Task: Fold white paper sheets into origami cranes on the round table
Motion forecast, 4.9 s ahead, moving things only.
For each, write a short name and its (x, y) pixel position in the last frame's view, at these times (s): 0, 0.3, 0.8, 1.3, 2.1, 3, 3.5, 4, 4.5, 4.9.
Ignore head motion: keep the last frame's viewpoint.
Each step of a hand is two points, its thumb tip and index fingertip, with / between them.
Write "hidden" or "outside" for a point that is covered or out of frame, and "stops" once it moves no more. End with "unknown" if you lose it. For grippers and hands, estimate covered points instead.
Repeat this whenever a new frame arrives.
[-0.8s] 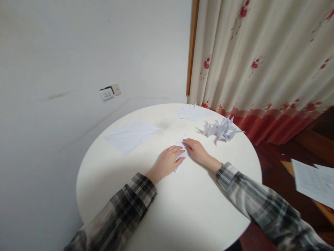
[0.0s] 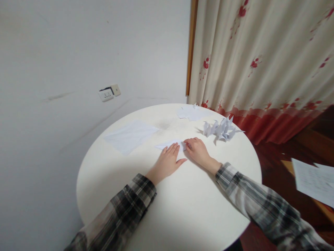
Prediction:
left hand: (185, 160)/(181, 147) (187, 163)/(182, 148) (189, 166)/(183, 148) (185, 161)/(185, 151) (181, 156)/(182, 152) (177, 151)/(179, 152) (176, 150)/(177, 151) (173, 151)/(177, 150) (177, 153)/(178, 152) (177, 153)/(178, 152)
right hand: (187, 146)/(183, 144) (182, 149)/(177, 145) (181, 147)/(178, 145) (182, 147)/(178, 145) (186, 150)/(180, 145) (183, 152)/(181, 153) stops

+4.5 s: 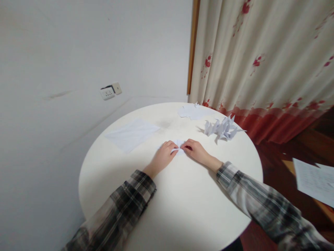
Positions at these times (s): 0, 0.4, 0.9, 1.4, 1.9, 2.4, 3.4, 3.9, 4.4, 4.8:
left hand: (177, 151)/(179, 150) (177, 151)/(179, 150) (177, 151)/(179, 150) (177, 151)/(179, 150) (171, 148)/(175, 147) (178, 151)/(178, 148) (176, 151)/(178, 149) (177, 151)/(180, 150) stops
right hand: (184, 148)/(181, 149) (184, 148)/(181, 149) (187, 145)/(183, 139) (185, 147)/(182, 141) (186, 146)/(183, 144) (185, 149)/(179, 150) (185, 150)/(181, 149) (184, 152)/(181, 150) (180, 157)/(180, 151) (181, 155)/(180, 151)

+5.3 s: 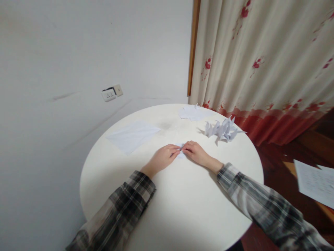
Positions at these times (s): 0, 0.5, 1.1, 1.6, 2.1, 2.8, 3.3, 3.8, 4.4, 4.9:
left hand: (179, 152)/(182, 152) (177, 151)/(180, 149) (177, 154)/(183, 152) (178, 154)/(181, 152) (174, 151)/(179, 150) (176, 152)/(180, 152) (172, 150)/(176, 149) (166, 148)/(169, 146) (169, 147)/(167, 146) (172, 150)/(167, 148)

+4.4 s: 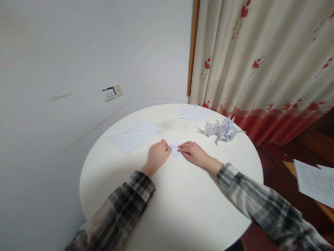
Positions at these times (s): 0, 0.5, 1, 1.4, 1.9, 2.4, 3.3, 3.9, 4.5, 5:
left hand: (168, 147)/(167, 146) (172, 150)/(167, 148) (169, 148)/(171, 143) (172, 148)/(172, 148) (167, 149)/(171, 149) (165, 148)/(168, 148) (177, 154)/(180, 150) (179, 156)/(182, 151) unknown
right hand: (183, 153)/(177, 152) (183, 153)/(177, 152) (183, 153)/(177, 152) (184, 154)/(178, 154) (184, 154)/(178, 154) (183, 155)/(178, 154) (187, 147)/(183, 146) (187, 149)/(184, 147) (188, 148)/(184, 147) (193, 146)/(188, 142)

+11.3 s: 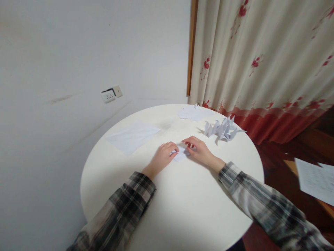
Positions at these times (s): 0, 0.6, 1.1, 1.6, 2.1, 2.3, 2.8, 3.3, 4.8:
left hand: (177, 153)/(178, 153) (175, 153)/(178, 152) (176, 153)/(180, 153) (178, 154)/(185, 151) (180, 159)/(184, 150) (181, 158)/(184, 149) (184, 159)/(183, 147) (181, 156)/(177, 145) (179, 154)/(179, 146)
right hand: (189, 149)/(182, 143) (188, 150)/(181, 145) (186, 154)/(180, 152) (190, 151)/(185, 153) (189, 153)/(185, 154) (186, 152)/(185, 154) (184, 150)/(184, 151) (185, 150)/(184, 151) (193, 146)/(194, 146)

